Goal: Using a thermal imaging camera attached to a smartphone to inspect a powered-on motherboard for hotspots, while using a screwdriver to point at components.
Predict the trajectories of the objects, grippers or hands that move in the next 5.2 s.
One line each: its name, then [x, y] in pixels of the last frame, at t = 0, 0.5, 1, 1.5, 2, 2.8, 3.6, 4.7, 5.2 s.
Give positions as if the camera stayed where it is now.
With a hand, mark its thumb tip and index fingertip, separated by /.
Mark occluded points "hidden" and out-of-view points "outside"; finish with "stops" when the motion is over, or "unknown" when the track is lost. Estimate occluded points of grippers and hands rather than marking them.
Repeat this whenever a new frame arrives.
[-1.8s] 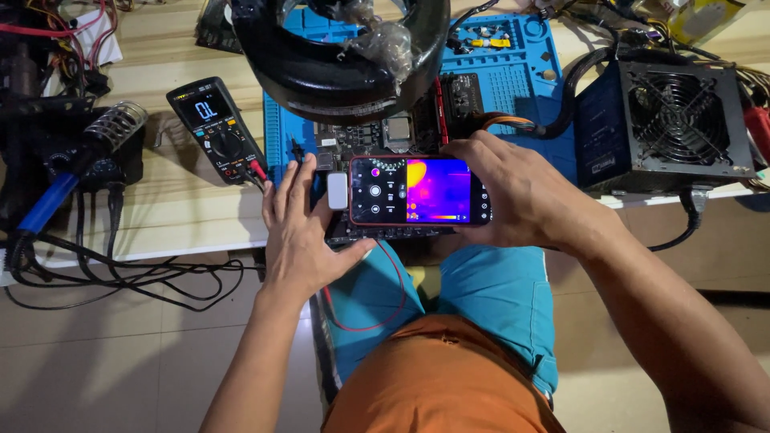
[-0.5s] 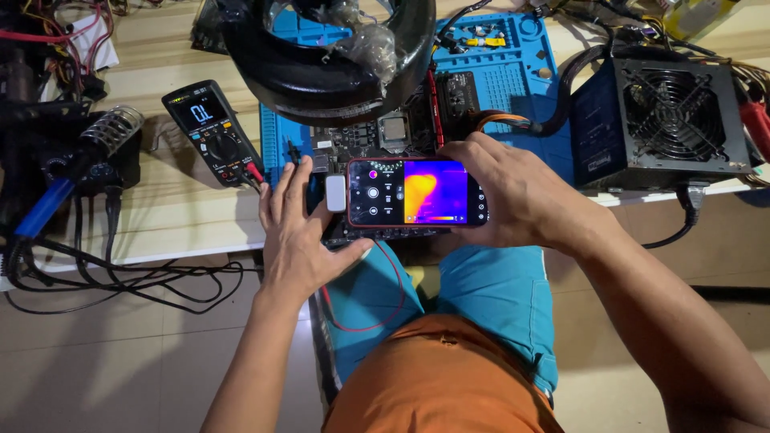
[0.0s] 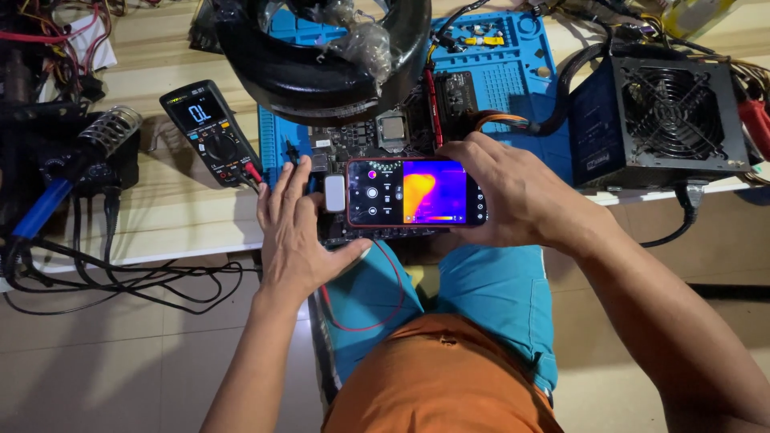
red-cased smartphone with thermal camera attachment: [414, 192] [413, 193] [414, 190] [418, 186] [419, 186] [418, 176] [419, 181] [445, 181] [426, 189]
left hand: [371, 242]/[322, 205] [372, 242]/[321, 217] [369, 244]/[319, 200] [367, 248]/[309, 158] [367, 249]/[312, 161] stops
right hand: [441, 250]/[441, 151] [439, 251]/[439, 152] [440, 253]/[439, 149] [446, 250]/[446, 142] [446, 249]/[446, 141] [453, 227]/[447, 136] [448, 245]/[447, 138] [473, 232]/[475, 137] [450, 251]/[453, 150]

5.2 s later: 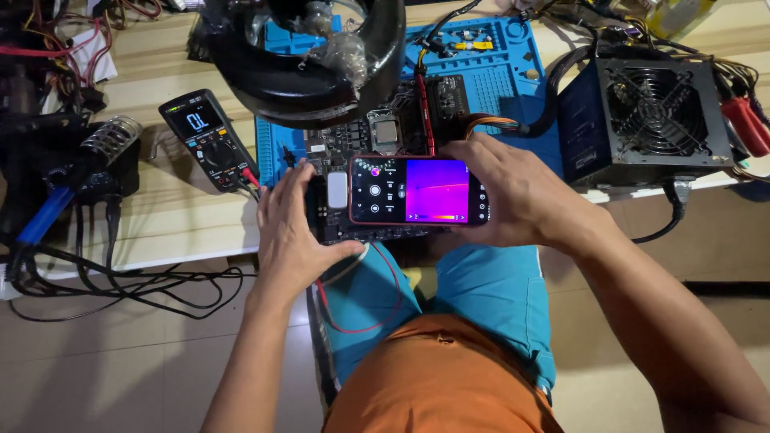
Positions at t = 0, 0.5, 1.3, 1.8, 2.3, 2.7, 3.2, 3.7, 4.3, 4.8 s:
red-cased smartphone with thermal camera attachment: [417, 190] [426, 190] [407, 212] [397, 215] [390, 214] [392, 217] [397, 219] [400, 222] [413, 262] [517, 231]
left hand: [362, 249]/[309, 168] [356, 244]/[291, 162] [282, 220]/[333, 164] [256, 201]/[319, 163] [249, 194]/[316, 156] [259, 199]/[322, 163] [268, 204]/[327, 166] [269, 208]/[330, 173] [323, 273]/[387, 212] [387, 299]/[429, 270]
right hand: [442, 249]/[442, 151] [454, 236]/[454, 151] [443, 255]/[437, 172] [436, 274]/[436, 175] [469, 226]/[451, 190] [471, 217]/[454, 197] [426, 283]/[443, 185] [431, 284]/[449, 193] [430, 308]/[454, 236] [520, 289]/[567, 226]

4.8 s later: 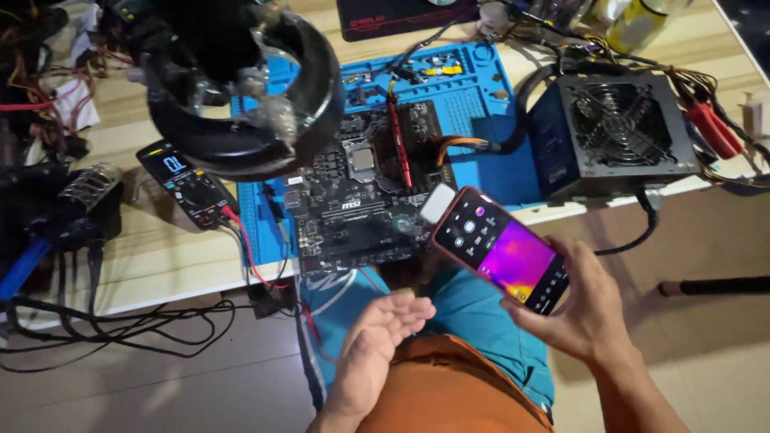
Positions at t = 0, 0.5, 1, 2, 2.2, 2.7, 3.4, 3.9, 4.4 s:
red-cased smartphone with thermal camera attachment: [499, 250] [500, 253] [472, 253] [429, 266] [421, 260] [404, 228] [402, 222] [404, 216] [402, 210]
left hand: [368, 332]/[412, 296] [424, 335]/[443, 313] [398, 305]/[386, 273] [368, 297]/[388, 290] [363, 291]/[386, 298] [346, 262]/[366, 281] [338, 265]/[366, 278] [337, 264]/[360, 266] [336, 262]/[354, 260]
right hand: [507, 309]/[548, 242] [512, 308]/[553, 243] [494, 309]/[528, 238] [460, 308]/[464, 229] [454, 300]/[455, 214] [446, 263]/[434, 187] [468, 214]/[440, 174] [477, 174]/[423, 178] [476, 162]/[420, 174]

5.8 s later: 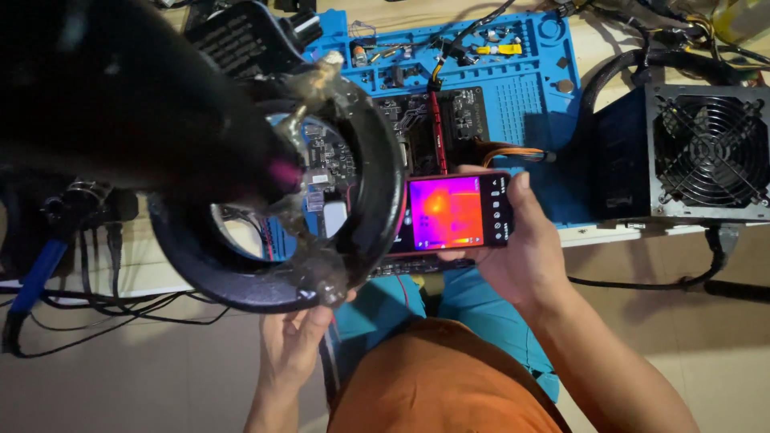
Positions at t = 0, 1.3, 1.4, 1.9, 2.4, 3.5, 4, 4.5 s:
red-cased smartphone with thermal camera attachment: [430, 214] [453, 200] [452, 201] [447, 201] [439, 206] [431, 210] stops
left hand: [329, 307]/[343, 284] [343, 242]/[315, 203] [344, 240]/[315, 200] [342, 244]/[304, 201] [348, 247]/[321, 213] [351, 249]/[329, 215] [350, 251]/[326, 211] [352, 250]/[323, 212]
right hand: [519, 176]/[458, 172] [547, 170]/[485, 159] [547, 171]/[485, 160] [537, 172]/[478, 160] [528, 173]/[470, 165] [520, 176]/[462, 170] stops

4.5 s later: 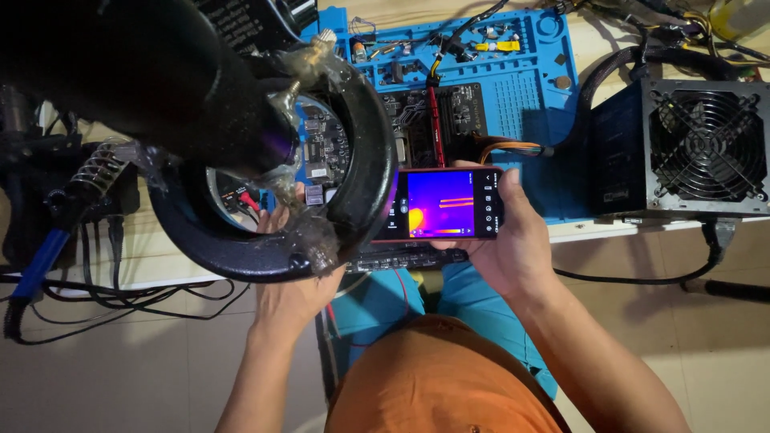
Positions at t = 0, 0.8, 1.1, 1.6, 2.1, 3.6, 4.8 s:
red-cased smartphone with thermal camera attachment: [425, 204] [427, 203] [428, 203] [429, 202] [427, 203] [423, 204] [420, 224]
left hand: [348, 244]/[320, 205] [353, 245]/[351, 214] [354, 246]/[346, 210] [353, 247]/[348, 211] [364, 248]/[332, 206] [362, 246]/[322, 197] [379, 277]/[321, 203]
right hand: [511, 171]/[455, 167] [513, 171]/[456, 165] [514, 171]/[456, 165] [516, 171]/[461, 163] [520, 171]/[460, 163] [514, 170]/[455, 165] [508, 186]/[447, 182]

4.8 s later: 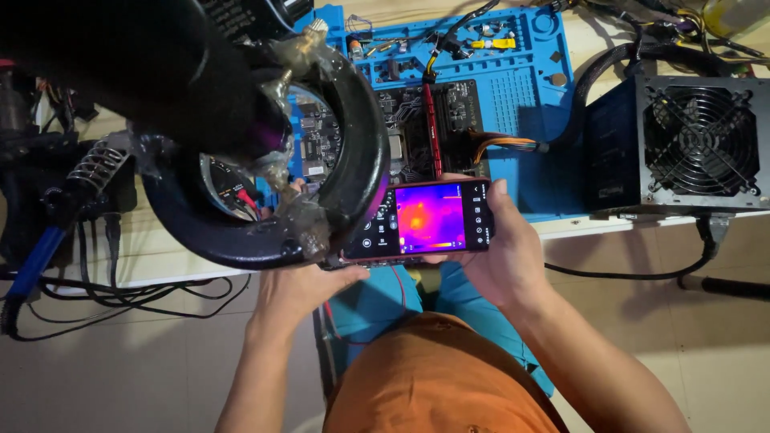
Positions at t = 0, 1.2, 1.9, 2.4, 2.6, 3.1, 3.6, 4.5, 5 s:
red-cased smartphone with thermal camera attachment: [415, 220] [415, 212] [415, 213] [415, 214] [415, 215] [416, 215] [415, 206] stops
left hand: [375, 274]/[317, 200] [370, 275]/[320, 210] [366, 273]/[320, 210] [367, 274]/[317, 208] [367, 276]/[317, 207] [367, 277]/[314, 206] [367, 277]/[317, 208] [366, 277]/[317, 210] [365, 275]/[327, 214]

